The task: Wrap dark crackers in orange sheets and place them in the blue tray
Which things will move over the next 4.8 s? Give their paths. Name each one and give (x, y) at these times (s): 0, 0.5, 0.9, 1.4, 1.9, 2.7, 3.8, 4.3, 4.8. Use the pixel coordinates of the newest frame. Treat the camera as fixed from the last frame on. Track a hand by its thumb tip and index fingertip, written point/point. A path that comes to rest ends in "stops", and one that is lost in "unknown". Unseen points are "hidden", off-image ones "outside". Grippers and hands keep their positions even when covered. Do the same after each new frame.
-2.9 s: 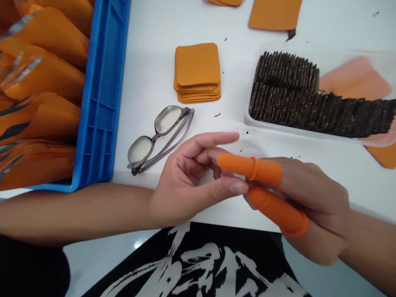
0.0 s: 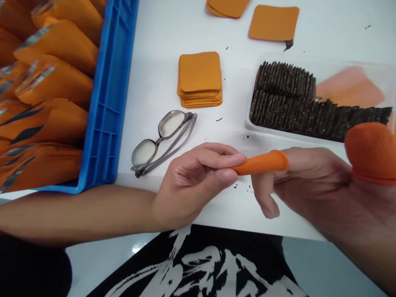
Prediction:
left hand: (236, 177)/(256, 164) (213, 158)/(227, 155) (212, 155)/(222, 146) (243, 189)/(242, 155) (244, 194)/(239, 156) (244, 196)/(239, 167) (250, 208)/(240, 181) (253, 228)/(248, 197) (263, 262)/(266, 213)
right hand: (380, 110)/(251, 211) (349, 125)/(258, 186) (361, 117)/(247, 172) (353, 154)/(240, 182) unknown

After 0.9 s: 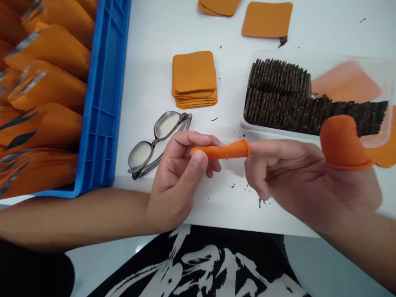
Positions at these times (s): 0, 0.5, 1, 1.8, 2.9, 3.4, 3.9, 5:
left hand: (205, 156)/(215, 146) (238, 189)/(234, 155) (239, 194)/(231, 156) (240, 196)/(232, 167) (246, 208)/(235, 181) (249, 228)/(242, 197) (258, 262)/(260, 213) (244, 195)/(276, 160)

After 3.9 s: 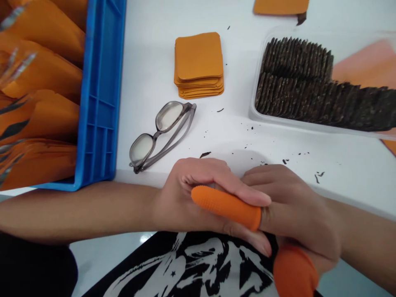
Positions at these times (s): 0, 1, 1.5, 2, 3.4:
left hand: (270, 264)/(274, 212) (256, 191)/(298, 152) (242, 176)/(275, 137) (228, 164)/(267, 150) (237, 156)/(223, 163)

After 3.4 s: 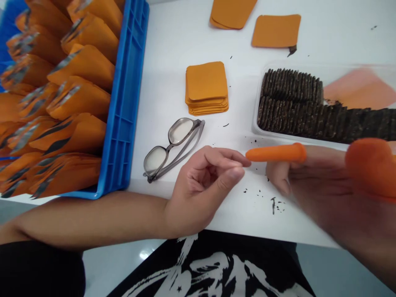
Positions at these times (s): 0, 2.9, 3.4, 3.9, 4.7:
orange wrapper pouch: (206, 81) (256, 185) (246, 188) (280, 176) (241, 174)
left hand: (244, 167)/(233, 174) (264, 199)/(230, 191) (272, 206)/(264, 185) (265, 195)/(243, 180) (242, 169)/(239, 169)

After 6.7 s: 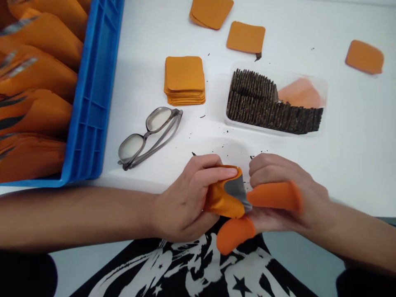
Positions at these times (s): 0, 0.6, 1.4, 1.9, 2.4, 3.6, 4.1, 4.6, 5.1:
orange wrapper pouch: (225, 195) (214, 188) (210, 189) (204, 184) (204, 182) (208, 183) (210, 178) (209, 178) (210, 184)
dark cracker: hidden hidden hidden hidden hidden (315, 61) (281, 123) (242, 193) (230, 191)
left hand: (215, 206)/(241, 175) (220, 201)/(237, 163) (217, 198)/(236, 173) (215, 185)/(215, 181) (210, 193)/(218, 178) (210, 192)/(221, 175) (216, 195)/(224, 168) (219, 199)/(230, 163) (223, 200)/(232, 167)

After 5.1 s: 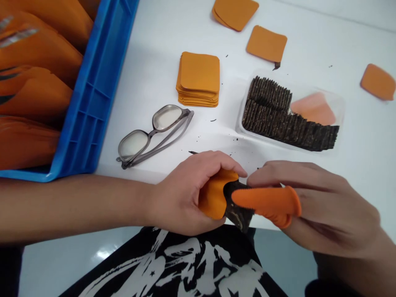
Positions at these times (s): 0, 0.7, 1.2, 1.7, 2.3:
orange wrapper pouch: (217, 195) (218, 188) (219, 189) (218, 188) (234, 205)
dark cracker: (239, 205) (241, 184) (237, 195) (235, 181) hidden
left hand: (229, 213)/(243, 180) (226, 207)/(252, 161) (227, 210)/(250, 163) (226, 203)/(256, 163) (221, 202)/(265, 189)
right hand: (271, 194)/(263, 212) (264, 172)/(257, 184) (250, 194)/(239, 193) (246, 200)/(248, 189) (264, 188)/(267, 191)

